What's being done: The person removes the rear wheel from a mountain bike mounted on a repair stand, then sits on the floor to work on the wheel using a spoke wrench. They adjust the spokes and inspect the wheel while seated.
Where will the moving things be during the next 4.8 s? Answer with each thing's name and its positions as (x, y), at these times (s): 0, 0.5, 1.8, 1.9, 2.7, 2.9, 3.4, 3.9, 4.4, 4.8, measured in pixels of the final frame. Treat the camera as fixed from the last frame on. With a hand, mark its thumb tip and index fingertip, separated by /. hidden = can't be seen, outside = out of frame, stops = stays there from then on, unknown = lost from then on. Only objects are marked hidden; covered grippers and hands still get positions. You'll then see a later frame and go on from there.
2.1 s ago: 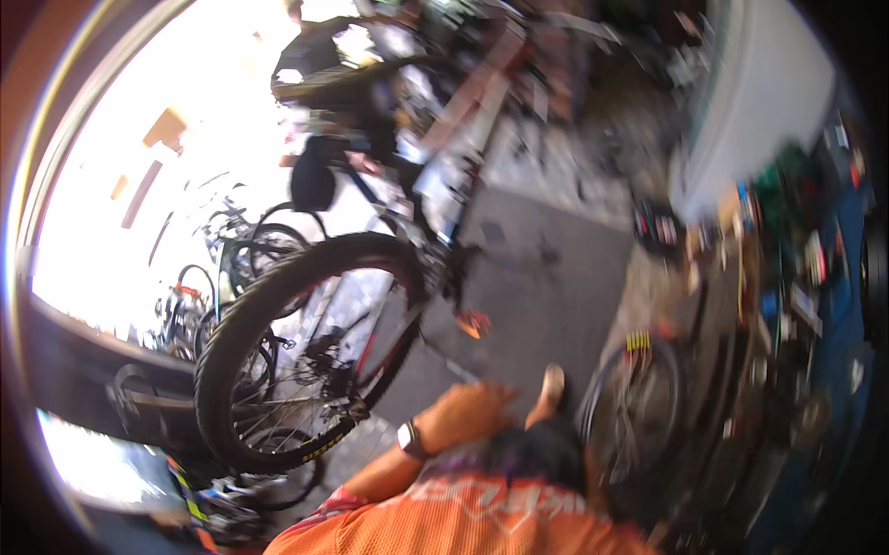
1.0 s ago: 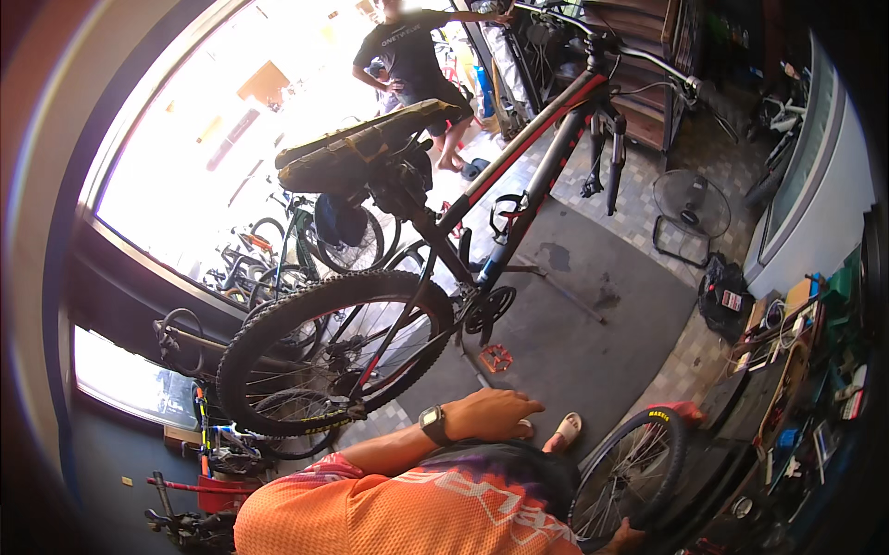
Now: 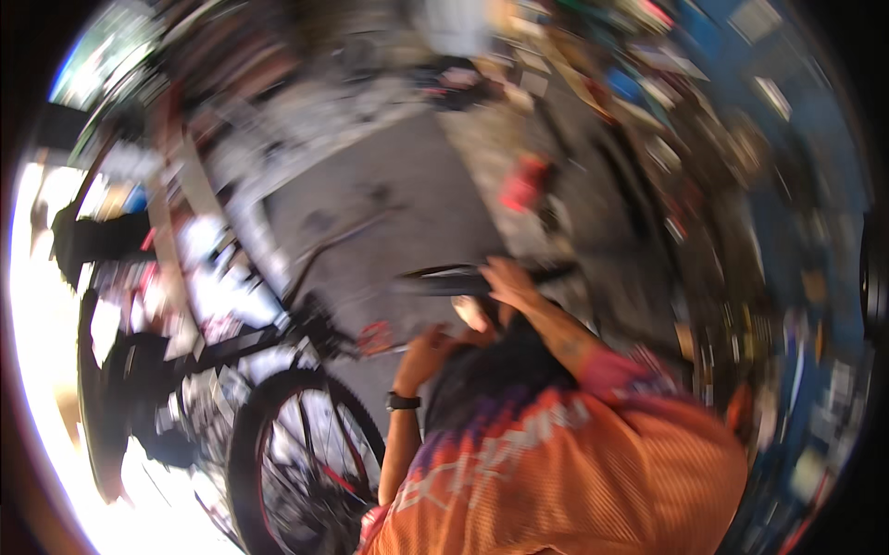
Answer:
loose bicycle wheel with black Maxxis tire: (479, 279) (495, 284) (473, 274) (477, 270) (487, 290) (488, 289) (496, 288) (491, 286) (481, 289) (514, 289)
left hand: (453, 343)/(449, 327) (472, 318)/(468, 296) (461, 304)/(457, 280) (461, 304)/(457, 279) (497, 302)/(494, 284) (508, 294)/(502, 283) (531, 300)/(526, 295) (510, 303)/(502, 299) (488, 310)/(482, 308) (578, 277)/(576, 273)
right hand: (492, 292)/(486, 267) (503, 303)/(508, 285) (554, 373)/(549, 376) (553, 375)/(550, 379) (673, 345)/(670, 349) (709, 320)/(707, 325) (683, 307)/(683, 313) (707, 289)/(708, 295) (729, 329)/(735, 328) (745, 315)/(750, 315)

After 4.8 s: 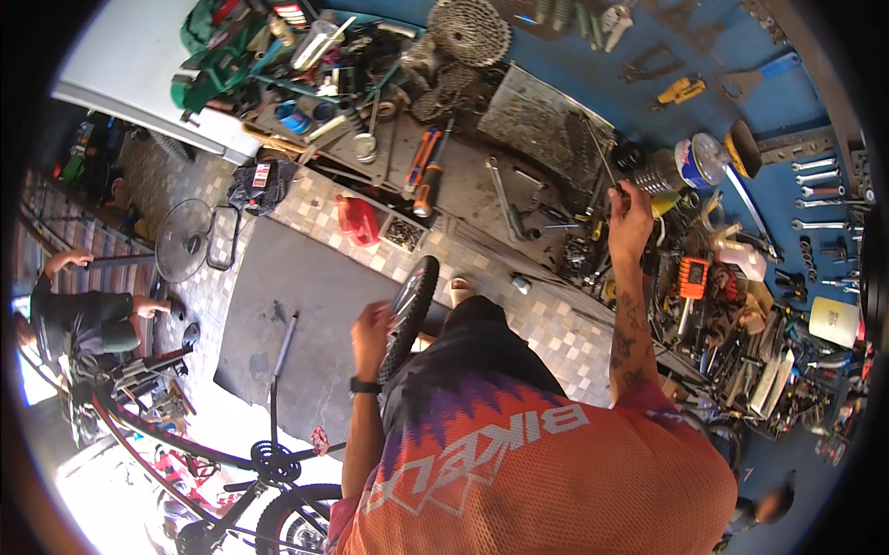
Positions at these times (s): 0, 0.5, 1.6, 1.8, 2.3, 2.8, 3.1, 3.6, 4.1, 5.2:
quick-release skewer with silver lever: (608, 166) (405, 263) (437, 217) (452, 215) (440, 216) (403, 229) (463, 256) (428, 275) (418, 264) hidden
left hand: (388, 311)/(389, 305) (406, 268)/(406, 269) (458, 225)/(464, 225) (451, 231)/(462, 234) (446, 245)/(449, 237) (387, 231)/(396, 229) (463, 275)/(468, 274) (433, 276)/(437, 300) (415, 297)/(420, 296) (335, 364)/(325, 361)
right hand: (607, 193)/(616, 185) (433, 263)/(432, 253) (498, 145)/(494, 143) (500, 155)/(501, 142) (441, 234)/(433, 240) (456, 250)/(441, 246) (471, 295)/(468, 259) (471, 285)/(467, 280) (419, 249)/(423, 258) (290, 127)/(269, 90)

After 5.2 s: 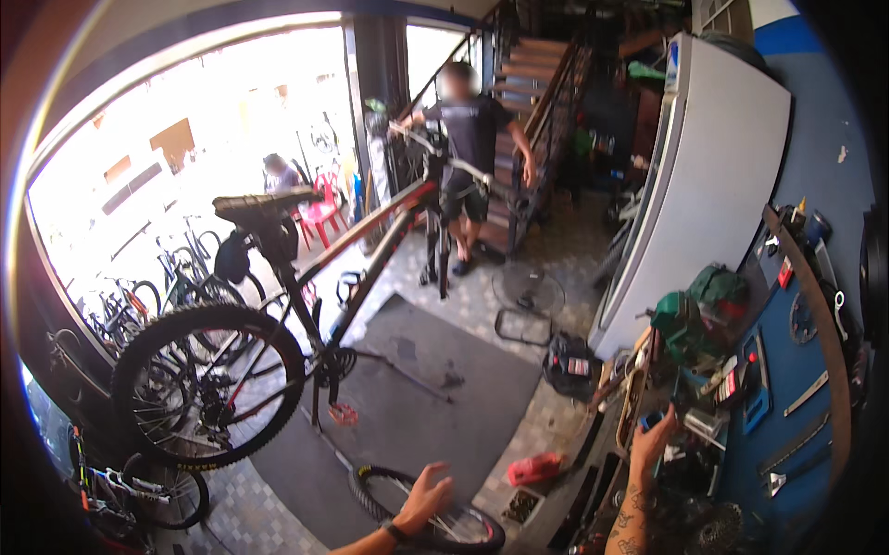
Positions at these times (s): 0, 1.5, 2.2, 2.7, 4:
loose bicycle wheel with black Maxxis tire: (428, 509) (431, 508) (433, 504) (415, 523) (449, 495)
left hand: (454, 480)/(451, 466) (423, 534)/(429, 516) (446, 388)/(446, 385) (463, 384)/(465, 382) (447, 386)/(450, 384)
right hand: (641, 422)/(673, 401) (607, 426)/(633, 418) (509, 519)/(511, 524) (508, 551)/outside (474, 514)/(492, 509)

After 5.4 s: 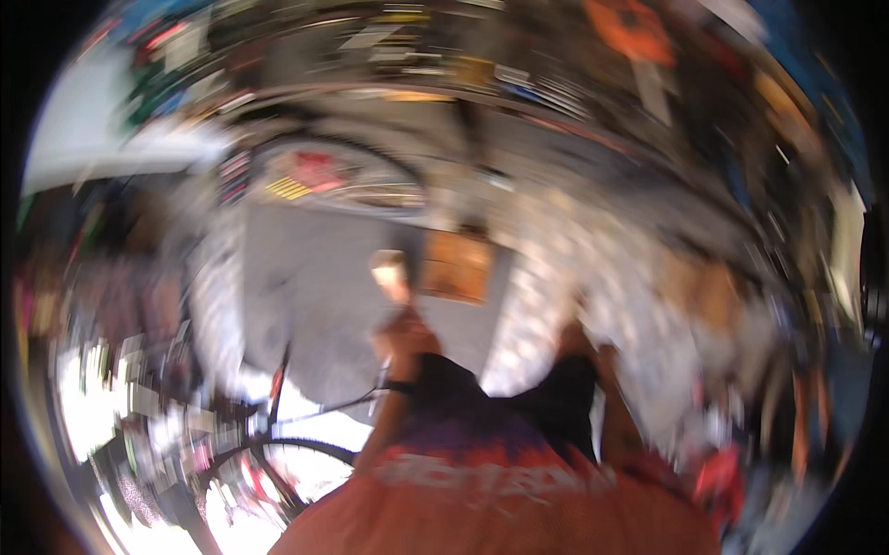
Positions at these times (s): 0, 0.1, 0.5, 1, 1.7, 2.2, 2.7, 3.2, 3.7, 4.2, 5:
quick-release skewer with silver lever: hidden hidden (475, 253) (452, 240) (454, 247) (438, 242) (459, 265) (479, 276) stops
black quick-release skewer: hidden hidden hidden hidden (622, 224) (622, 224) (622, 220) hidden hidden hidden (568, 313)
left hand: (412, 314)/(410, 309) (451, 321)/(452, 315) (480, 262)/(480, 252) (463, 244)/(457, 236) (442, 247)/(433, 242) (426, 246)/(412, 247) (444, 276)/(431, 267) (455, 291)/(437, 279) (593, 272)/(592, 259) (576, 277)/(577, 272) (559, 310)/(557, 304)
right hand: (589, 355)/(594, 350) (621, 351)/(628, 341) (641, 279)/(645, 274) (619, 193)/(620, 188) (597, 252)/(596, 250) (615, 225)/(617, 230) (609, 218)/(615, 228) (612, 217)/(618, 219) (610, 230)/(607, 225) (588, 288)/(585, 279) (571, 296)/(572, 296)

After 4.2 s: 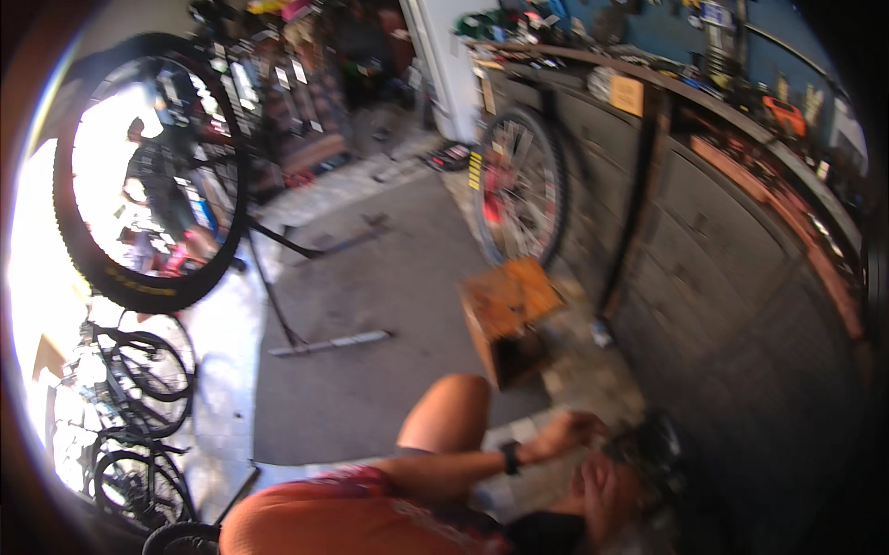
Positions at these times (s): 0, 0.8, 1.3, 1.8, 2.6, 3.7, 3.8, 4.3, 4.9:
black quick-release skewer: hidden (558, 439) (550, 441) (542, 423) (541, 427) (562, 436) (566, 434) (561, 446) (583, 444)
left hand: (597, 432)/(601, 433) (545, 439)/(549, 433) (548, 444)/(545, 441) (545, 423)/(538, 423) (545, 435)/(543, 427) (555, 438)/(554, 439) (559, 435)/(559, 437) (559, 443)/(581, 427) (559, 447)/(564, 442)
right hand: (590, 467)/(596, 457) (576, 436)/(572, 444) (572, 440)/(571, 444) (575, 414)/(577, 418) (581, 419)/(583, 419) (605, 425)/(606, 424) (626, 415)/(625, 415) (573, 436)/(562, 449) (602, 437)/(591, 444)

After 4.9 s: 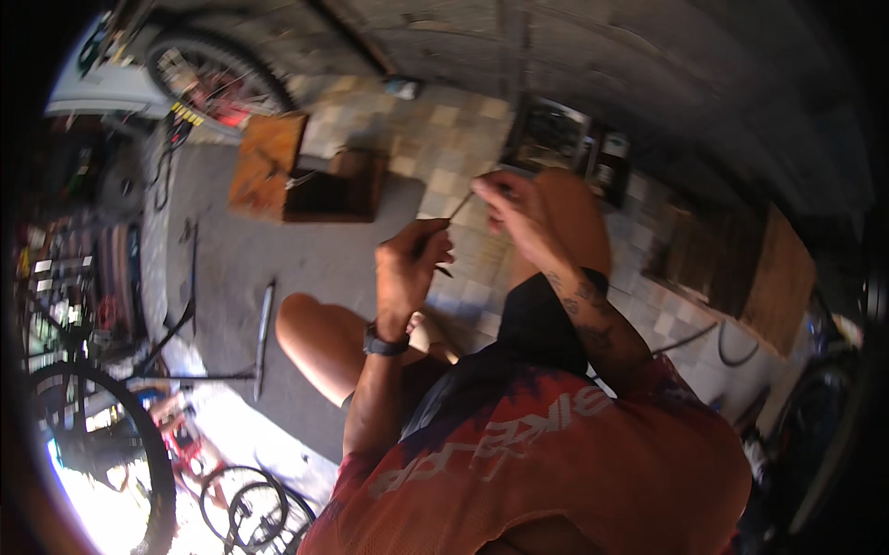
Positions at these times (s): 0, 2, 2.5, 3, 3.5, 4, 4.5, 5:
black quick-release skewer: (453, 215) hidden hidden (177, 153) hidden hidden hidden hidden
left hand: (444, 234)/(446, 223) (295, 159)/(279, 160) (311, 225)/(304, 204) (63, 248)/(74, 225) unknown
right hand: (475, 184)/(474, 198) (577, 127)/(580, 133) (423, 202)/(419, 211) (185, 172)/(176, 196) unknown

